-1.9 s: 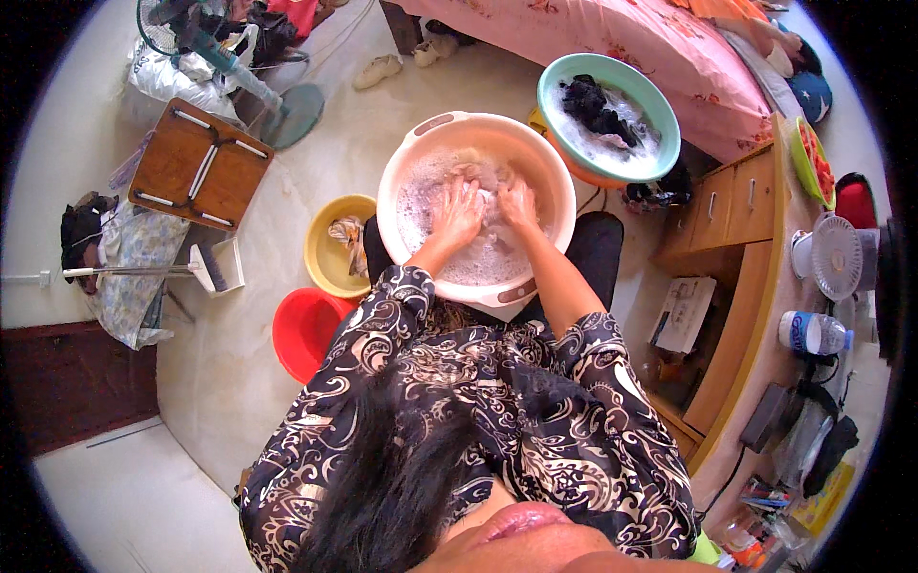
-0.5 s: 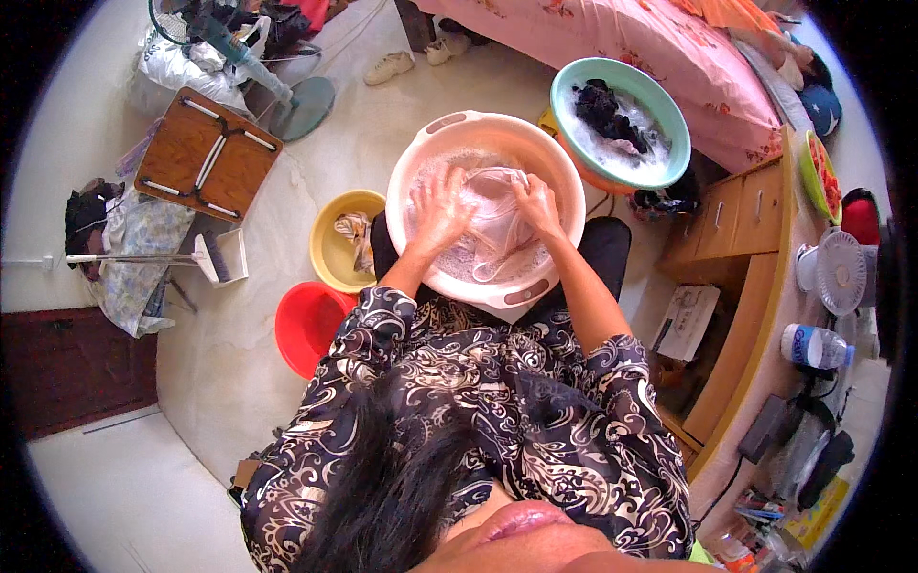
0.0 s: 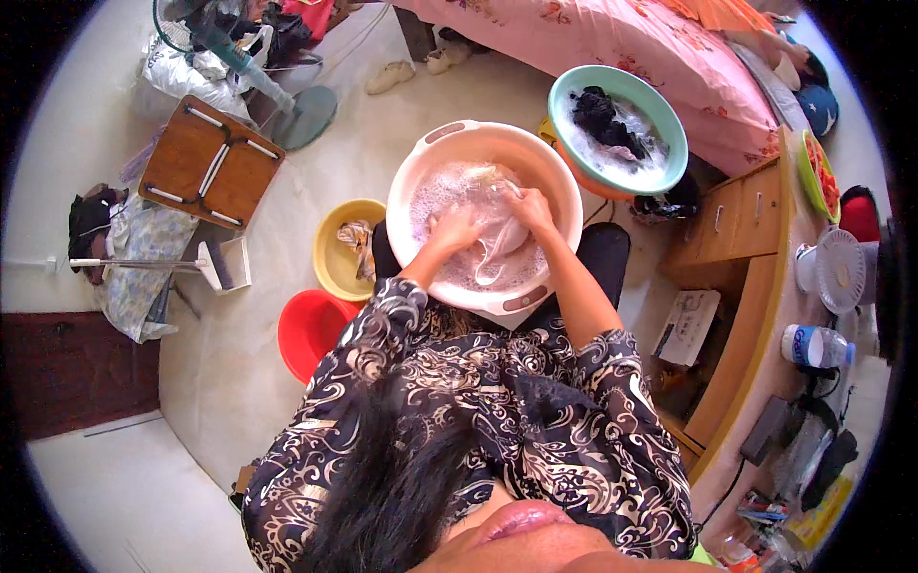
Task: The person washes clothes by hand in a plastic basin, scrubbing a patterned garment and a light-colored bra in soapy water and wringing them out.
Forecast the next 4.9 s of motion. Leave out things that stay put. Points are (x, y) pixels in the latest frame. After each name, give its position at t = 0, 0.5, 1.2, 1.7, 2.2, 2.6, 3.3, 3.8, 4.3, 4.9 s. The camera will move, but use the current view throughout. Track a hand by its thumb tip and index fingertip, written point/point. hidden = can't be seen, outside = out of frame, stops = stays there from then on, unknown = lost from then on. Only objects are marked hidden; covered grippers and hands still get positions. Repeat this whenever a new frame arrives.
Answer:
light pink bra: (496, 229) (461, 203) (475, 209) (469, 206) (491, 211) (493, 228) (467, 226) (493, 225) (497, 258) (485, 229)
left hand: (487, 223)/(472, 211) (452, 192)/(482, 194) (465, 194)/(491, 194) (466, 197)/(479, 198) (486, 211)/(479, 182) (485, 228)/(485, 202) (449, 188)/(465, 187) (489, 228)/(476, 195) (490, 219)/(482, 206) (468, 193)/(471, 199)
right hand: (505, 193)/(511, 199) (454, 222)/(455, 213) (476, 185)/(473, 195) (501, 180)/(496, 192) (513, 187)/(516, 192) (508, 205)/(517, 208) (462, 198)/(467, 199) (505, 208)/(516, 197) (495, 214)/(500, 210) (490, 198)/(492, 198)

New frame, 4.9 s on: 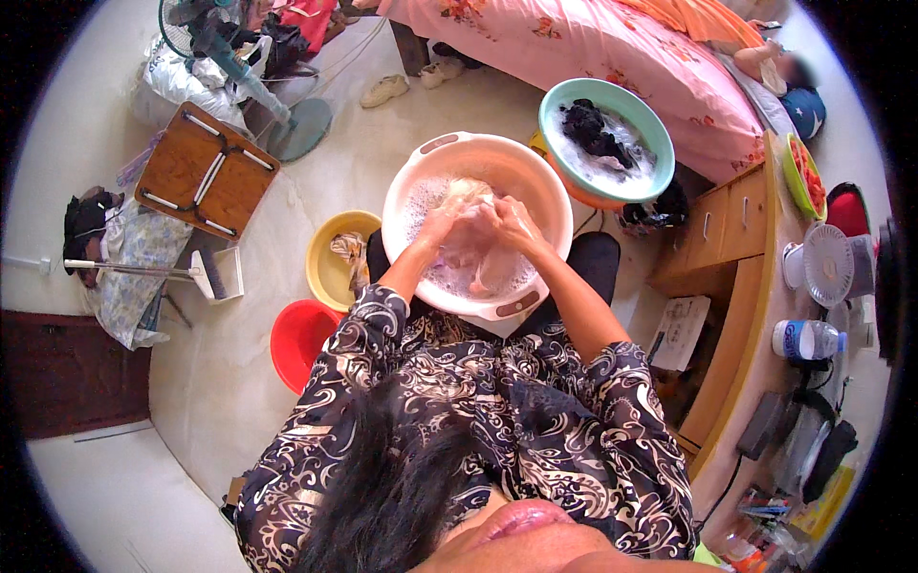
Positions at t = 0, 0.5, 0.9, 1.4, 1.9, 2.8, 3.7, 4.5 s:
light pink bra: (479, 241) (484, 250) (480, 266) (491, 257) (472, 244) (494, 269) (485, 255) (482, 251)
left hand: (463, 205)/(465, 211) (482, 265)/(474, 228) (480, 251)/(476, 218) (486, 227)/(479, 220) (464, 234)/(453, 218) (486, 233)/(485, 220) (484, 259)/(478, 240) (478, 221)/(475, 216)
right hand: (485, 210)/(486, 210) (501, 247)/(508, 244) (490, 252)/(492, 240) (486, 225)/(492, 222) (495, 257)/(501, 251) (496, 224)/(499, 219) (497, 257)/(499, 243) (486, 225)/(490, 222)

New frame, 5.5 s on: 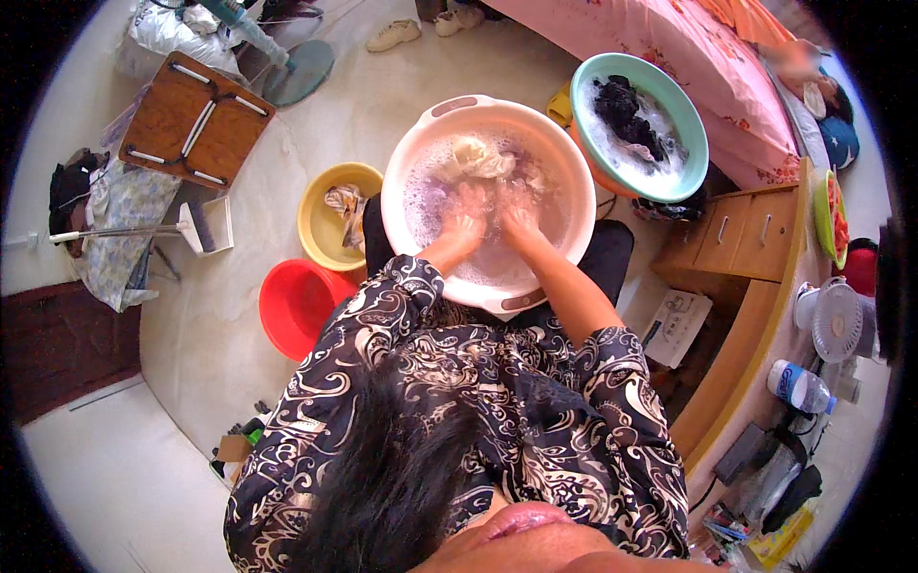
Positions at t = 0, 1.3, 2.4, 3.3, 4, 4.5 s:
light pink bra: (491, 229) (486, 188) (485, 206) (481, 186) (494, 207) (486, 192)
left hand: (487, 207)/(472, 184) (462, 140)/(449, 128) (486, 217)/(468, 173) (462, 189)/(435, 159) (492, 215)/(482, 173) (474, 187)/(479, 175)
right hand: (499, 207)/(498, 179) (516, 173)/(518, 188) (489, 185)/(490, 192) (508, 186)/(512, 184) (515, 192)/(520, 192) (499, 156)/(494, 171)

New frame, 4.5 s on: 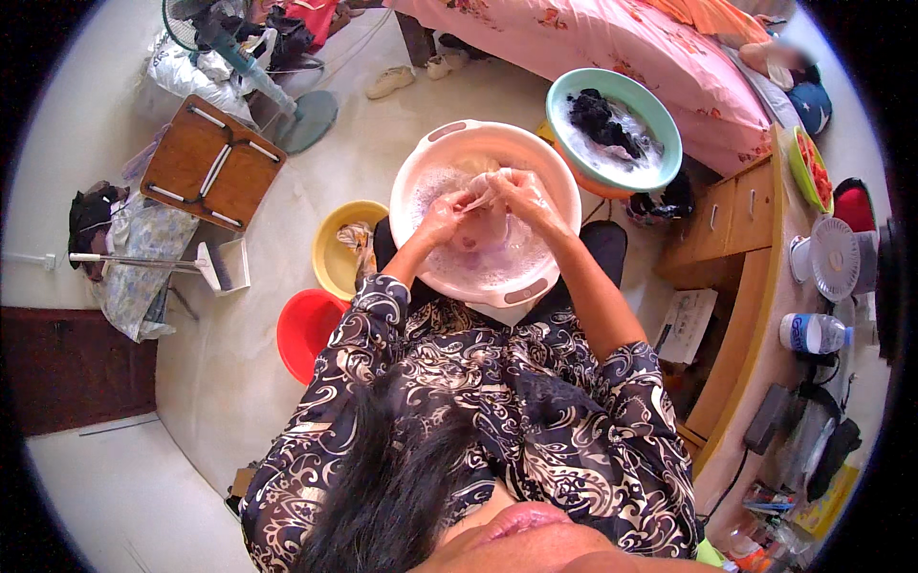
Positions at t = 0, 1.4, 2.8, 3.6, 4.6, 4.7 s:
light pink bra: (485, 215) (498, 232) (475, 178) (472, 184) (474, 199) (473, 201)
left hand: (474, 212)/(478, 200) (506, 254)/(491, 209) (442, 164)/(447, 145) (443, 147)/(461, 138) (442, 166)/(464, 169) (446, 165)/(467, 168)
right hand: (492, 177)/(490, 193) (518, 212)/(521, 209) (523, 198)/(513, 199) (517, 167)/(465, 171) (480, 207)/(467, 218) (476, 208)/(463, 219)

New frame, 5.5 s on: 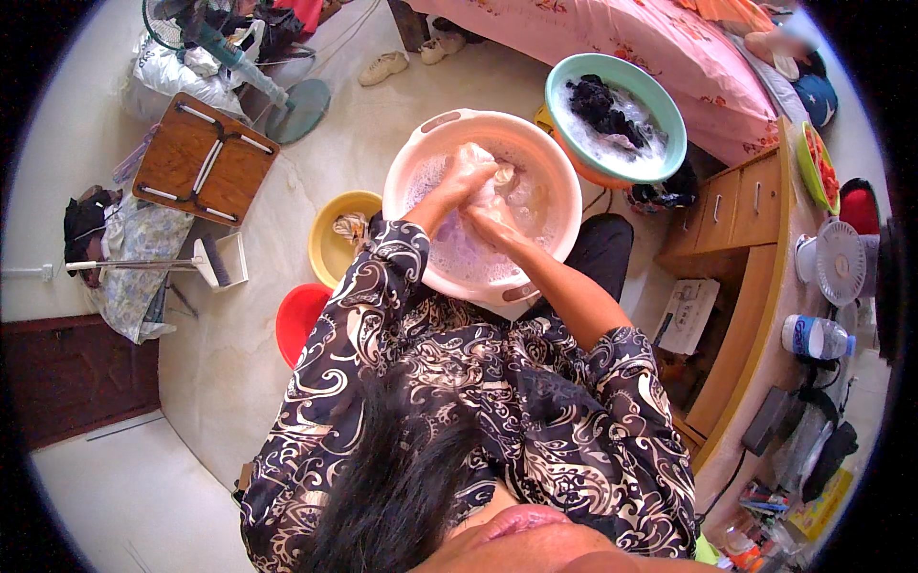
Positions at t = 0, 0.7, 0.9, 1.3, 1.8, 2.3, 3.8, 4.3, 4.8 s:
light pink bra: (483, 191) (493, 181) (483, 179) (476, 191) (487, 197) (497, 160) (353, 251) stops
cream garment: (494, 168) (494, 168) (494, 168) (494, 168) hidden hidden (485, 191) (496, 207) (493, 217)
lavender garment: (449, 229) (449, 229) (449, 229) (449, 229) (449, 229) (449, 229) (449, 229) (508, 192) (491, 246)
left hand: (494, 165)/(485, 160) (489, 133)/(491, 131) (429, 128)/(478, 113) (490, 144)/(494, 149) (507, 169)/(501, 171) (509, 151)/(478, 133) (325, 174)/(316, 166) (497, 212)/(484, 175) (490, 210)/(485, 202)
right hand: (460, 206)/(464, 207) (481, 194)/(471, 198) (486, 187)/(462, 197) (463, 199)/(456, 214) (461, 205)/(463, 214) (487, 189)/(497, 182) (504, 188)/(504, 194) (518, 202)/(521, 178) (495, 211)/(499, 195)

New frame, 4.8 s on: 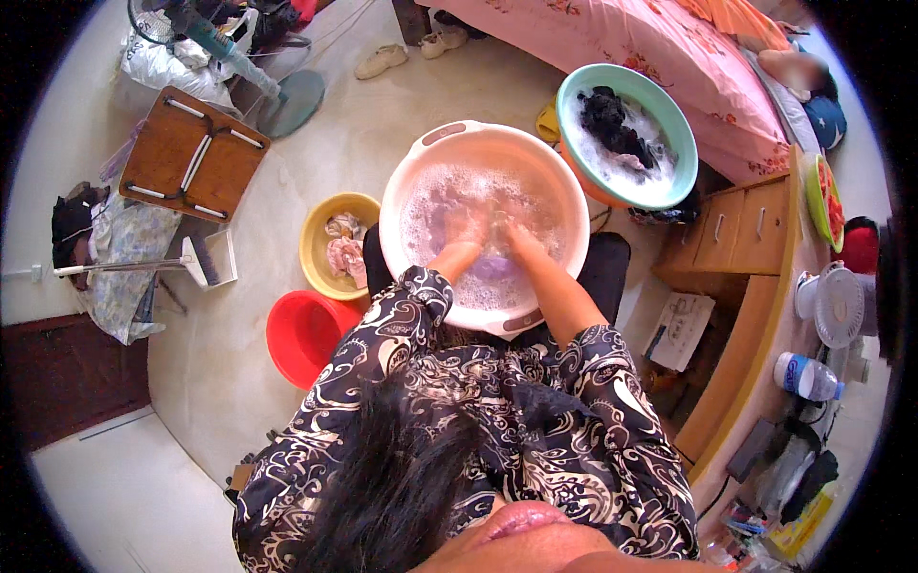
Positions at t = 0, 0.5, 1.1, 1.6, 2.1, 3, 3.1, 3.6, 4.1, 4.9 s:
cream garment: (491, 225) (493, 208) (486, 207) (485, 217) (477, 221) (490, 214) (491, 217) (488, 222) (494, 208) (491, 191)
lavender garment: (491, 259) (488, 242) (458, 196) hidden hidden (470, 216) (471, 215) (471, 208) (471, 201) (478, 211)
left hand: (486, 214)/(480, 206) (487, 207)/(482, 201) (458, 205)/(451, 179) (482, 212)/(465, 195) (467, 207)/(462, 202) (470, 222)/(465, 197) (483, 234)/(479, 204) (484, 222)/(480, 199) (472, 223)/(459, 193) (477, 236)/(468, 204)
right hand: (491, 216)/(495, 199) (503, 192)/(513, 192) (515, 209)/(519, 192) (490, 223)/(489, 198) (480, 198)/(483, 195) (504, 214)/(511, 187) (499, 220)/(504, 192) (489, 211)/(496, 189) (511, 192)/(511, 195) (494, 223)/(505, 189)

